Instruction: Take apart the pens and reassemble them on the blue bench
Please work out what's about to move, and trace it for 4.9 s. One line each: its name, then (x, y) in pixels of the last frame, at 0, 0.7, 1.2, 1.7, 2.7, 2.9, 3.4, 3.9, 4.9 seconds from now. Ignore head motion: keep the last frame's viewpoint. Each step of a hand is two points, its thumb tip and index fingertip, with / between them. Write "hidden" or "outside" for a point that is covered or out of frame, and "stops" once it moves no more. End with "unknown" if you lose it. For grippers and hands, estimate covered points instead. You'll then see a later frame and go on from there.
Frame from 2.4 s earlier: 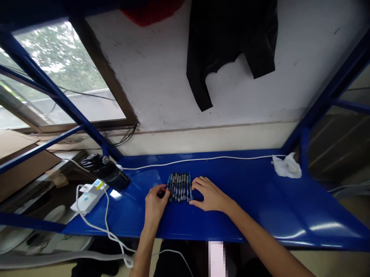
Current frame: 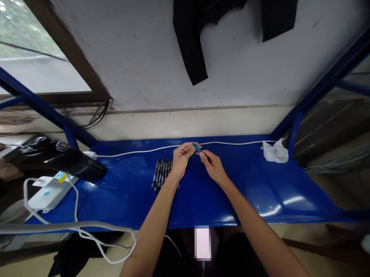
blue pen: (199, 151) (198, 151) (197, 151) (195, 152) (176, 144) (179, 143) (193, 147) (175, 140) (196, 148)
left hand: (197, 147)/(197, 143) (196, 146)/(196, 143) (196, 146)/(193, 147) (196, 144)/(191, 149) (172, 138)/(172, 138) (175, 138)/(174, 138) (197, 148)/(196, 143) (184, 141)/(180, 139) (202, 151)/(200, 146)
right hand: (201, 153)/(197, 156) (200, 154)/(197, 157) (200, 154)/(195, 153) (199, 156)/(198, 158) (203, 154)/(199, 153) (203, 154)/(198, 153) (203, 153)/(199, 152) (205, 153)/(208, 148) (202, 155)/(204, 155)

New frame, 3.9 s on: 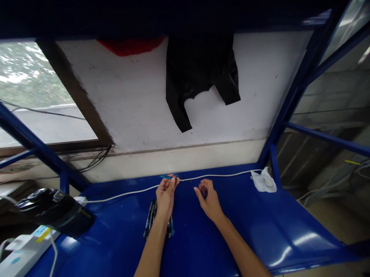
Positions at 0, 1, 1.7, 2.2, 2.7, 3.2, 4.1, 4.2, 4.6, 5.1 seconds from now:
blue pen: (169, 178) (188, 185) (189, 187) (192, 187) (189, 186) (188, 185) (187, 185) (187, 185) (188, 188) (203, 179)
left hand: (176, 179)/(174, 176) (193, 187)/(191, 182) (193, 187)/(192, 183) (192, 187)/(190, 182) (189, 185)/(188, 181) (187, 184)/(185, 179) (186, 184)/(185, 178) (187, 184)/(185, 178) (188, 186)/(186, 180) (174, 183)/(174, 177)
right hand: (197, 188)/(200, 183) (195, 191)/(197, 191) (194, 191)/(194, 191) (194, 191)/(195, 190) (194, 191)/(193, 188) (194, 190)/(194, 195) (193, 189)/(192, 197) (194, 188)/(193, 198) (194, 190)/(197, 202) (212, 176)/(209, 179)

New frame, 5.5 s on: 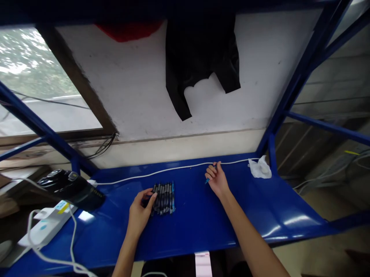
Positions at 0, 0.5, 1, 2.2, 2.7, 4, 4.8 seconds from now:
blue pen: (210, 175) (219, 177) (216, 178) (222, 187) stops
clear pen with black grip: (153, 199) (154, 198) (153, 196) (172, 174) (181, 173) (179, 170) (179, 169)
left hand: (156, 194)/(153, 190) (155, 196)/(154, 193) (153, 197)/(152, 196) (173, 177)/(174, 175) (182, 176)/(185, 170) (180, 169)/(181, 168) (181, 170)/(181, 167)
right hand: (220, 160)/(215, 169) (228, 165)/(227, 176) (223, 164)/(225, 175) outside outside unknown

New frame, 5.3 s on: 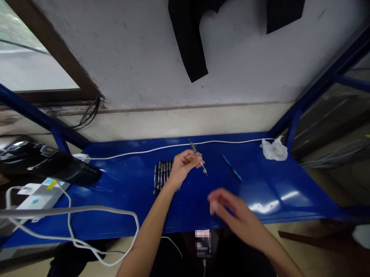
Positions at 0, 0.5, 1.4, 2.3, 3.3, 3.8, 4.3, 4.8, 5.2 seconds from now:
clear pen with black grip: (198, 157) (192, 148) (193, 149) (191, 148) (184, 149) (167, 145) (172, 145) (173, 146) (177, 146)
left hand: (203, 158)/(201, 158) (198, 157)/(194, 144) (189, 147)/(188, 143) (189, 148)/(186, 142) (180, 144)/(177, 145) (157, 142)/(159, 140) (168, 141)/(169, 140) stops
right hand: (212, 203)/(210, 204) (191, 146)/(190, 152) (191, 152)/(189, 157) (193, 153)/(188, 152) stops

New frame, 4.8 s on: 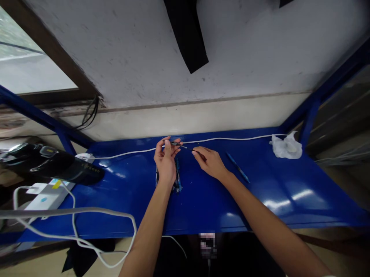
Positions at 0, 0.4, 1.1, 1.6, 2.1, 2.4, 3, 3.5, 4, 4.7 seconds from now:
clear pen with black grip: (173, 145) (177, 145) (188, 147) (163, 145) (183, 145) (191, 148) stops
left hand: (169, 140)/(170, 138) (169, 140)/(170, 138) (193, 149)/(187, 142) (167, 142)/(162, 140) (190, 147)/(184, 139) (197, 150)/(195, 147) (197, 150)/(195, 150) (197, 150)/(196, 148) (195, 148)/(193, 146) (193, 148)/(192, 145)
right hand: (194, 153)/(191, 153) (195, 153)/(191, 152) (195, 153)/(191, 153) (195, 151)/(195, 153) (193, 154)/(193, 156) (194, 155)/(199, 152) (194, 155)/(199, 154) (194, 154)/(198, 153) stops

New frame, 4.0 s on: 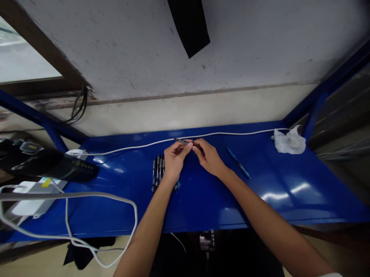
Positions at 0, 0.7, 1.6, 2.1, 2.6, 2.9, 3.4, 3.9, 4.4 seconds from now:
clear pen with black grip: (188, 142) (189, 142) (189, 143) (189, 143) (189, 144) (190, 143) (191, 144) (201, 139) (220, 148)
left hand: (194, 144)/(192, 141) (192, 143)/(191, 141) (192, 143)/(191, 141) (190, 142)/(191, 140) (188, 142)/(191, 140) (188, 142)/(192, 139) (188, 142)/(188, 143) (189, 142)/(189, 138) (171, 137)/(181, 140)
right hand: (193, 148)/(193, 147) (194, 148)/(194, 148) (194, 148)/(192, 150) (194, 148)/(193, 150) (193, 147)/(193, 154) (195, 144)/(193, 154) (193, 148)/(193, 150) (206, 134)/(210, 139) (234, 128)/(232, 144)

